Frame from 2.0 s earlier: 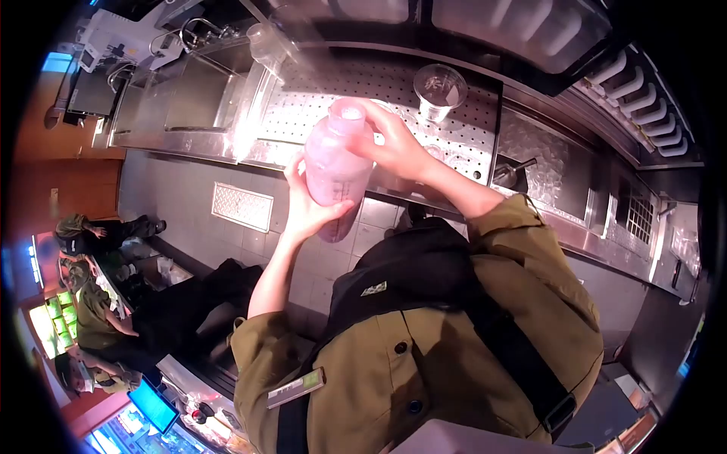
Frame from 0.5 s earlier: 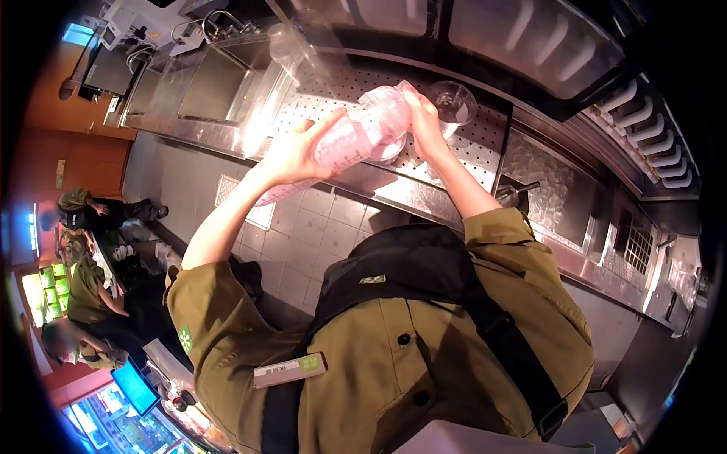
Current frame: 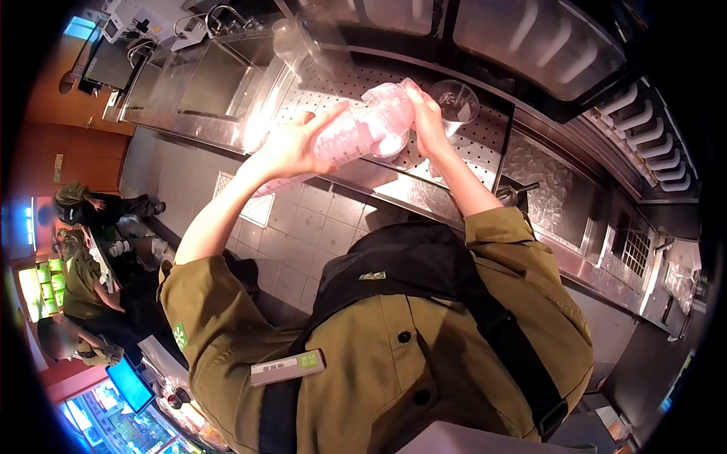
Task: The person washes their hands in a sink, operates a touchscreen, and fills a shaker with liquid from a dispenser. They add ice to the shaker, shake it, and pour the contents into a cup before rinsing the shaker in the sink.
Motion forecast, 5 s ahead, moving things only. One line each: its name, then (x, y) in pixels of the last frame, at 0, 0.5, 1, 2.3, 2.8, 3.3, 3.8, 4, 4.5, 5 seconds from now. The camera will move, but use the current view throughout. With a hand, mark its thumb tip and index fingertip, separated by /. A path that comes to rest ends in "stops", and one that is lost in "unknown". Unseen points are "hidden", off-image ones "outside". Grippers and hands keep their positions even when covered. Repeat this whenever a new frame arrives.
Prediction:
clear plastic shaker body: (332, 148) (331, 147) (324, 146) (319, 144) (326, 139) (306, 100) (306, 58) stops
clear domed shaker strainer lid: (389, 108) (388, 106) (389, 106) (386, 111) (389, 110) (389, 99) (391, 90) (392, 85) (385, 93) (258, 97)
plastic cup for pink drink: (389, 144) (389, 144) (389, 144) (389, 144) (389, 144) (389, 144) (389, 144) (383, 133) (390, 136) (273, 134)
left hand: (330, 171)/(344, 105) (329, 172)/(343, 105) (328, 170)/(341, 102) (315, 168)/(328, 102) (326, 168)/(334, 100) (329, 117)/(292, 82) (362, 141)/(300, 120) (403, 164)/(350, 137) (403, 166)/(376, 145) (282, 162)/(252, 144)
right hand: (411, 85)/(400, 89) (408, 85)/(399, 89) (409, 85)/(400, 86) (405, 85)/(392, 89) (403, 87)/(397, 82) (405, 80)/(399, 80) (408, 68)/(396, 69) (409, 61)/(395, 63) (397, 68)/(384, 75) (256, 97)/(259, 81)

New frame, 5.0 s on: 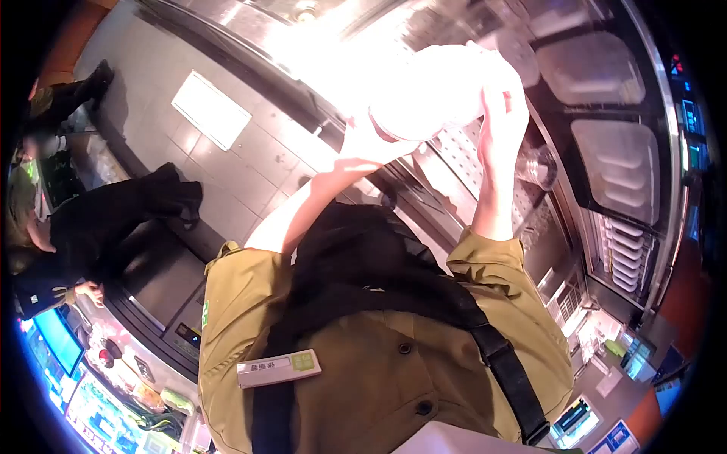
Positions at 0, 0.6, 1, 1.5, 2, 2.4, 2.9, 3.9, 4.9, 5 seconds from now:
clear plastic shaker body: (508, 54) (508, 54) (508, 54) (508, 54) (508, 54) (508, 54) (508, 54) (479, 52) outside outside
clear domed shaker strainer lid: (475, 77) outside outside hidden hidden hidden outside hidden (246, 15) (246, 15)
plastic cup for pink drink: (411, 104) outside outside outside outside outside outside outside outside outside
left hand: (414, 150)/(399, 110) outside outside unknown
right hand: (482, 82)/(485, 59) outside outside unknown

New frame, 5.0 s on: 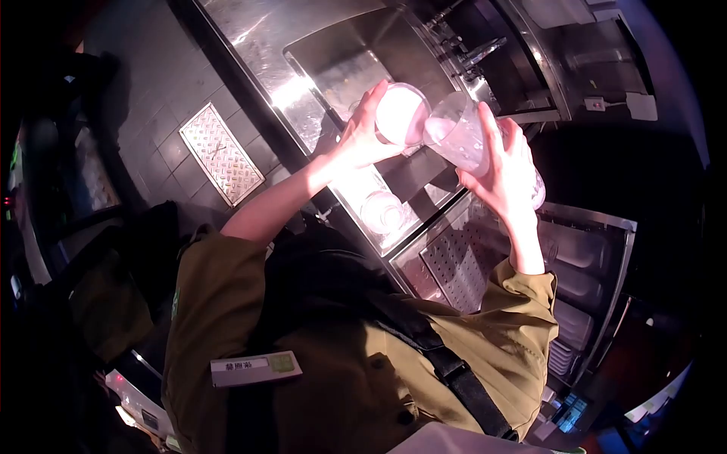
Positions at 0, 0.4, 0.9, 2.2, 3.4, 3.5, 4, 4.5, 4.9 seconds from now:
clear plastic shaker body: (475, 143) (473, 134) (486, 130) (259, 165) (302, 291) (312, 280) (349, 239) (455, 85) (436, 99)
clear domed shaker strainer lid: (383, 212) (383, 212) (383, 212) (383, 212) (383, 212) (383, 212) (383, 212) (383, 212) (399, 185)
plastic cup for pink drink: (401, 115) (401, 109) (399, 109) outside (129, 426) (128, 424) hidden hidden hidden
left hand: (402, 147)/(384, 83) (406, 140)/(381, 81) (407, 144)/(366, 77) (196, 442)/outside (127, 415)/(141, 439) (135, 416)/(147, 436) (332, 301)/(291, 262) (444, 109)/(437, 58) (440, 112)/(439, 75)
right hand: (468, 174)/(485, 106) (474, 167)/(486, 99) (468, 167)/(519, 102) (234, 172)/(278, 110) (282, 293)/(363, 266) (300, 279)/(378, 255) (341, 253)/(422, 215) (476, 73)/(492, 80) (471, 152)/(480, 144)

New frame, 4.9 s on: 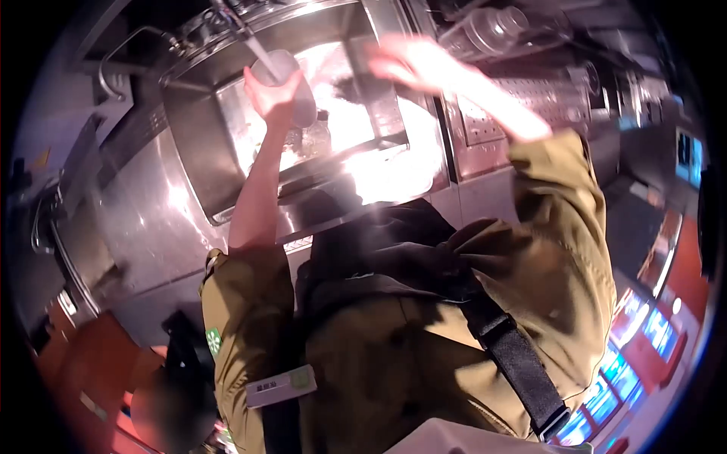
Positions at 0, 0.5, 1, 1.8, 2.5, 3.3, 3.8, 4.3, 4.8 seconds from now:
clear plastic shaker body: (284, 89) (258, 103) (226, 128) (287, 125) (309, 138) (648, 177) (657, 102) (665, 99) (668, 103)
clear domed shaker strainer lid: (381, 141) (351, 104) (296, 115) hidden hidden hidden hidden hidden hidden
left hand: (303, 74)/(251, 64) (275, 101)/(227, 92) (244, 135)/(206, 115) (250, 106)/(246, 97) (259, 125)/(276, 104) (652, 176)/(655, 157) (663, 105)/(663, 87) (668, 98)/(671, 91) (671, 102)/(674, 94)
right hand: (371, 70)/(363, 47) (361, 94)/(367, 78) (287, 105)/(304, 97) (262, 47)/(289, 18) (548, 167)/(564, 156) (581, 217)/(580, 220) (664, 155)/(667, 153) unknown

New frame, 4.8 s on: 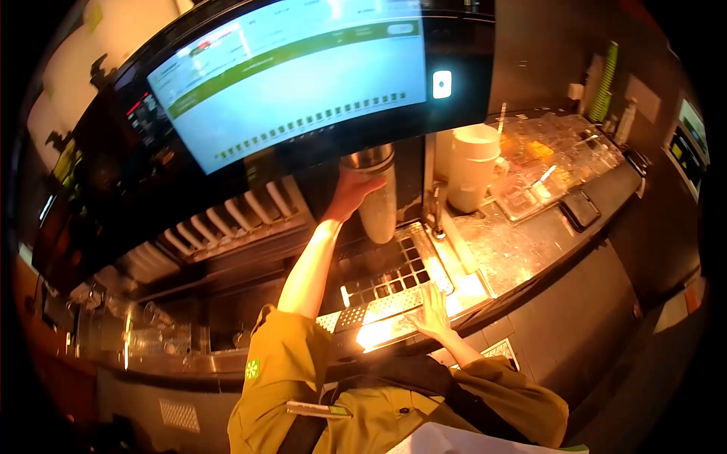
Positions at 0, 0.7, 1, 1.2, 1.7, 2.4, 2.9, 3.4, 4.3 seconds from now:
clear plastic shaker body: (376, 200) (374, 199) (374, 199) (375, 202) (377, 211) (372, 223) hidden hidden hidden
metal ice scoop: (233, 338) (233, 338) (233, 338) (233, 338) (233, 338) (233, 338) (233, 338) (241, 318) (254, 312)
left hand: (384, 178)/(373, 149) (385, 188)/(375, 154) (384, 190)/(364, 148) (384, 189)/(361, 150) (381, 200)/(346, 166) (378, 226)/(336, 202) (252, 453)/(258, 453) outside (241, 438)/(240, 440)
right hand: (407, 312)/(423, 281) (418, 302)/(431, 284) (419, 303)/(430, 285) (419, 303)/(429, 285) (420, 303)/(429, 286) (416, 302)/(422, 286) (248, 332)/(244, 326) (247, 316)/(252, 312) (264, 305)/(268, 307)

